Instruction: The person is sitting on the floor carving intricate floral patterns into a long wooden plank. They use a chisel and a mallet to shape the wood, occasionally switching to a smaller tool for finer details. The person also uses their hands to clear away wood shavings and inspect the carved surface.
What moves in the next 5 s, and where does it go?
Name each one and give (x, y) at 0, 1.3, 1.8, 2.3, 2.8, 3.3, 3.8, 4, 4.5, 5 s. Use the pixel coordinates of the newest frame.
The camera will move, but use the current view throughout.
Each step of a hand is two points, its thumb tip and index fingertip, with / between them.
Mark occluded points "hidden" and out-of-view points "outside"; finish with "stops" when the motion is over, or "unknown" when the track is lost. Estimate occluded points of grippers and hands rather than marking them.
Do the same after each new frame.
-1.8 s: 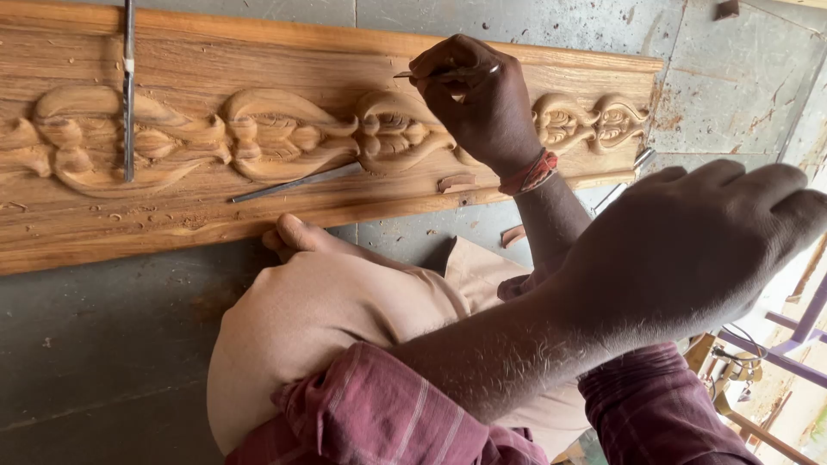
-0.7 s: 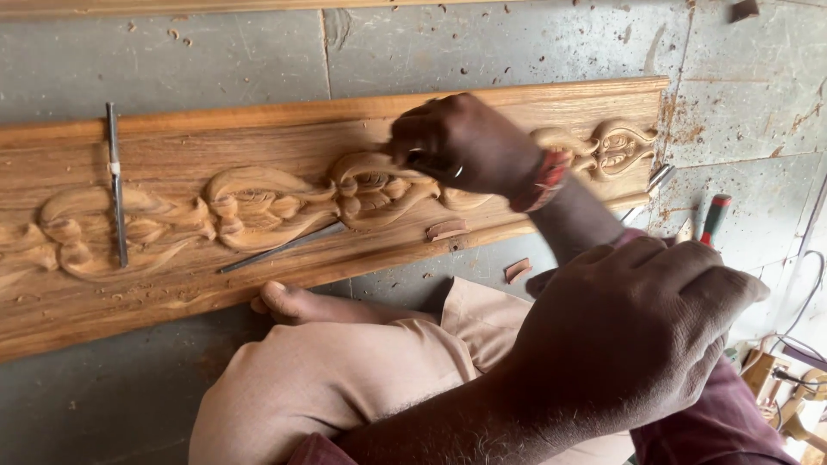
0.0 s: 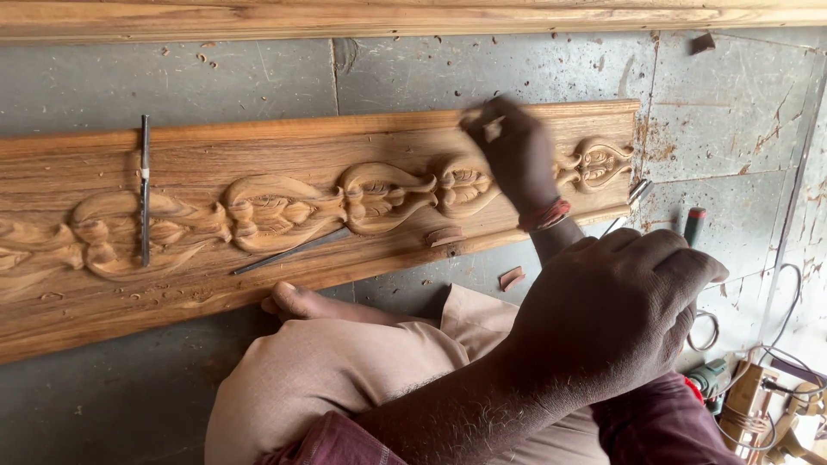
thin flat metal carving chisel: (490, 124) (406, 149) (438, 128) (388, 155) (395, 174) (410, 140) (415, 114) (428, 117) (413, 124) (422, 115)
left hand: (693, 317)/(704, 281) (699, 304)/(715, 265) (706, 319)/(714, 281) (707, 315)/(710, 289) (707, 306)/(713, 290) (718, 306)/(718, 290) (708, 311)/(721, 278) (709, 308)/(716, 280) (692, 300)/(696, 275) (689, 311)/(701, 279)
right hand: (464, 119)/(474, 120) (392, 158)/(385, 154) (433, 145)/(406, 138) (382, 170)/(380, 148) (383, 189)/(394, 170) (429, 122)/(411, 135) (403, 111)/(394, 126) (419, 112)/(409, 126) (400, 124)/(392, 136) (410, 118)/(401, 131)

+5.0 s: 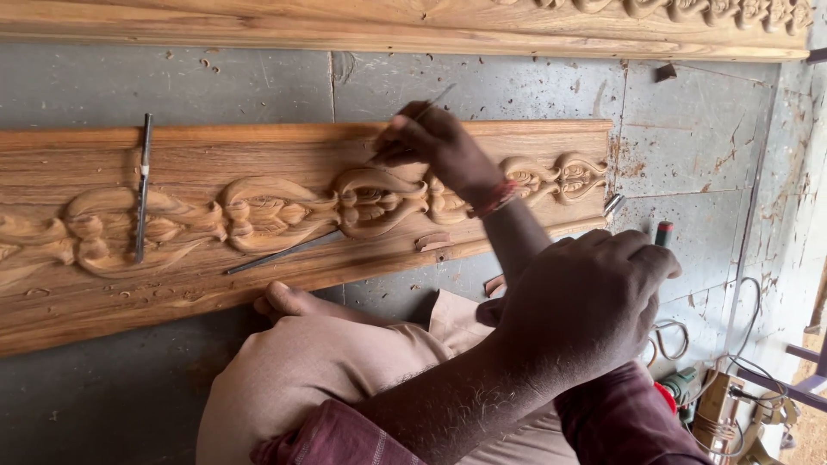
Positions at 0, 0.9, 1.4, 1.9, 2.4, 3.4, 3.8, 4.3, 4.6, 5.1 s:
thin flat metal carving chisel: (413, 120) (423, 131) (404, 134) (448, 151) (424, 296) (384, 272) (347, 247) (406, 240) (369, 258) (405, 249)
left hand: (654, 300)/(664, 270) (652, 303)/(661, 273) (646, 302)/(652, 275) (645, 314)/(653, 280) (633, 345)/(649, 329) (540, 334)/(543, 333) (428, 283)/(369, 257) (480, 292)/(431, 249) (464, 286)/(412, 261) (485, 286)/(436, 251)
right hand: (402, 122)/(393, 135) (411, 129)/(404, 144) (396, 128)/(387, 137) (434, 152)/(423, 164) (405, 298)/(402, 276) (390, 290)/(391, 264) (368, 275)/(369, 268) (415, 282)/(419, 259) (412, 269)/(415, 259) (422, 265)/(425, 261)

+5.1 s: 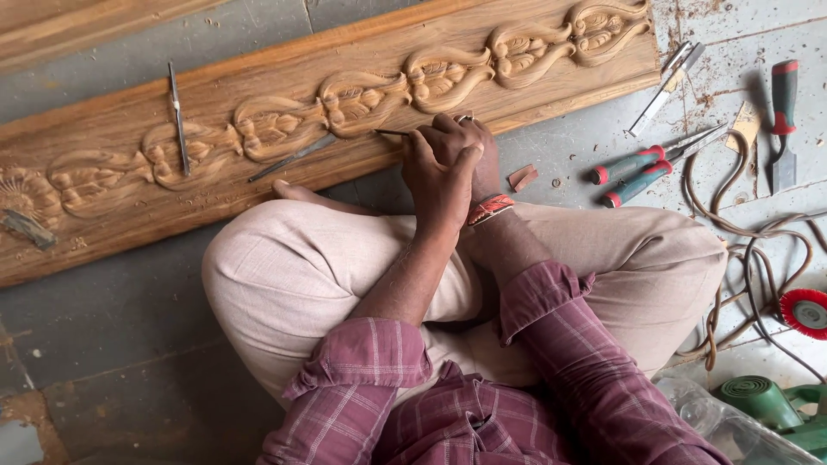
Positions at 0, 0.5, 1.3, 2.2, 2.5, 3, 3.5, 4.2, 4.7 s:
thin flat metal carving chisel: (401, 134) (394, 145) (386, 108) (417, 96) (411, 100) (437, 102) (464, 98) (494, 61) (495, 74)
left hand: (475, 148)/(436, 133) (486, 157)/(451, 115) (518, 176)/(528, 146) (521, 176)/(532, 151) (522, 176)/(536, 155) (508, 162)/(520, 147) (513, 169)/(530, 148) (520, 168)/(537, 153) (517, 170)/(534, 159)
right hand: (421, 146)/(425, 143) (414, 153)/(409, 134) (394, 113)/(381, 106) (429, 97)/(423, 92) (418, 102)/(419, 100) (450, 107)/(446, 104) (471, 101)/(468, 94) (495, 57)/(486, 59) (501, 75)/(498, 70)

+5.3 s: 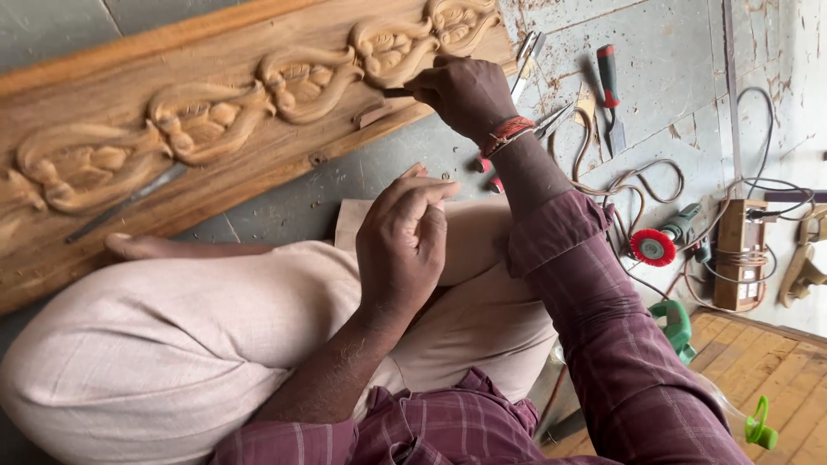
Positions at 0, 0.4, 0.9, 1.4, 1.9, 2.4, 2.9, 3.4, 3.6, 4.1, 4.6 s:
thin flat metal carving chisel: (407, 92) (475, 63) (497, 69) (489, 43) (464, 37) (428, 95) (430, 104) (422, 95) (463, 62) (491, 61) (543, 60)
left hand: (435, 196)/(449, 187) (453, 203)/(468, 194) (440, 164)/(444, 153) (315, 131)/(275, 34) (297, 128)/(274, 52) (297, 116)/(273, 55) (298, 116)/(276, 52) (305, 126)/(276, 59) (311, 125)/(281, 53) (326, 124)/(295, 46) (329, 126)/(299, 49)
right hand: (416, 91)/(414, 87) (489, 65)/(482, 64) (505, 70)/(497, 71) (477, 50)/(485, 38) (457, 43)/(458, 36) (423, 81)/(432, 86) (419, 98)/(423, 99) (421, 97)/(419, 98) (444, 65)/(447, 57) (471, 64)/(477, 58) (525, 63)/(532, 56)

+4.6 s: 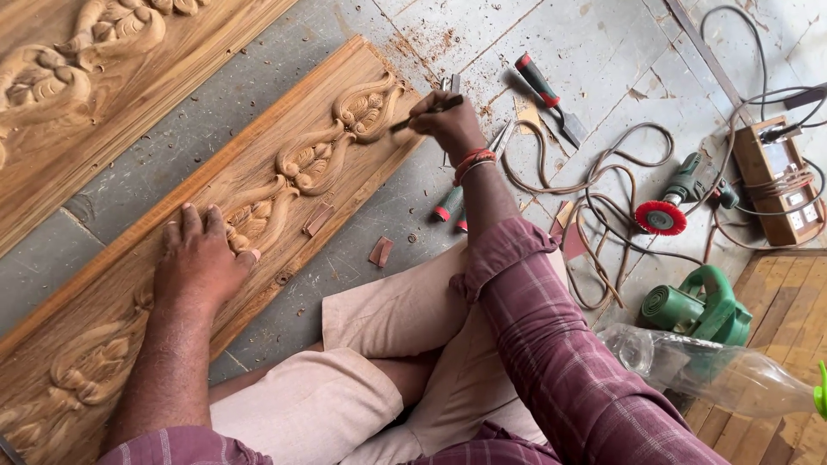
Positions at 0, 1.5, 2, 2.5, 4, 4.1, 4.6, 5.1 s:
thin flat metal carving chisel: (428, 112) (440, 65) (341, 90) (312, 121) (371, 57) (374, 55) (401, 61) (396, 48)
left hand: (256, 255)/(208, 203) (257, 251)/(202, 199) (247, 260)/(191, 206) (245, 259)/(187, 208) (250, 256)/(193, 203) stops
right hand: (413, 121)/(416, 113) (428, 63)/(435, 59) (329, 99)/(329, 90) (290, 124)/(298, 121) (355, 60)/(358, 58) (357, 59)/(362, 57) (387, 60)/(390, 58) (383, 46)/(388, 47)

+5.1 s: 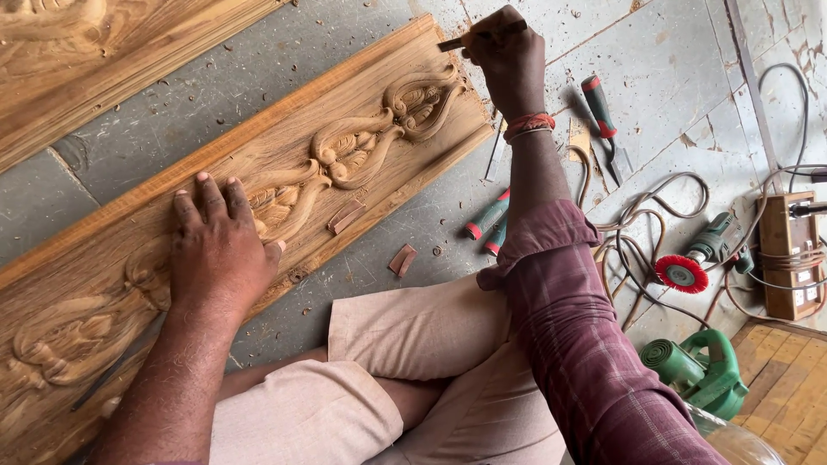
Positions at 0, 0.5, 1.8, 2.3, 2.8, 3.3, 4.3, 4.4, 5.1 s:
thin flat metal carving chisel: (481, 36) (480, 52) (447, 184) (437, 179) (427, 196) stops
folded strip of sandpaper: (345, 217) (345, 217) (345, 217) (352, 221) (322, 194) (318, 158) (352, 149) (376, 130) (353, 144)
left hand: (275, 247)/(228, 178) (286, 248)/(233, 180) (361, 261)/(350, 223) (369, 247)/(361, 238) (346, 205)/(348, 194) (340, 145)/(337, 135) (377, 124)/(374, 125) (394, 111)/(394, 113) (376, 125)/(376, 123)
right hand: (470, 33)/(476, 36) (471, 46)/(477, 50) (460, 184)/(455, 181) (453, 170)/(455, 179) (486, 160)/(517, 137) (523, 93)/(534, 74) (531, 77)/(535, 63) (527, 78)/(531, 64) (524, 81)/(523, 75)

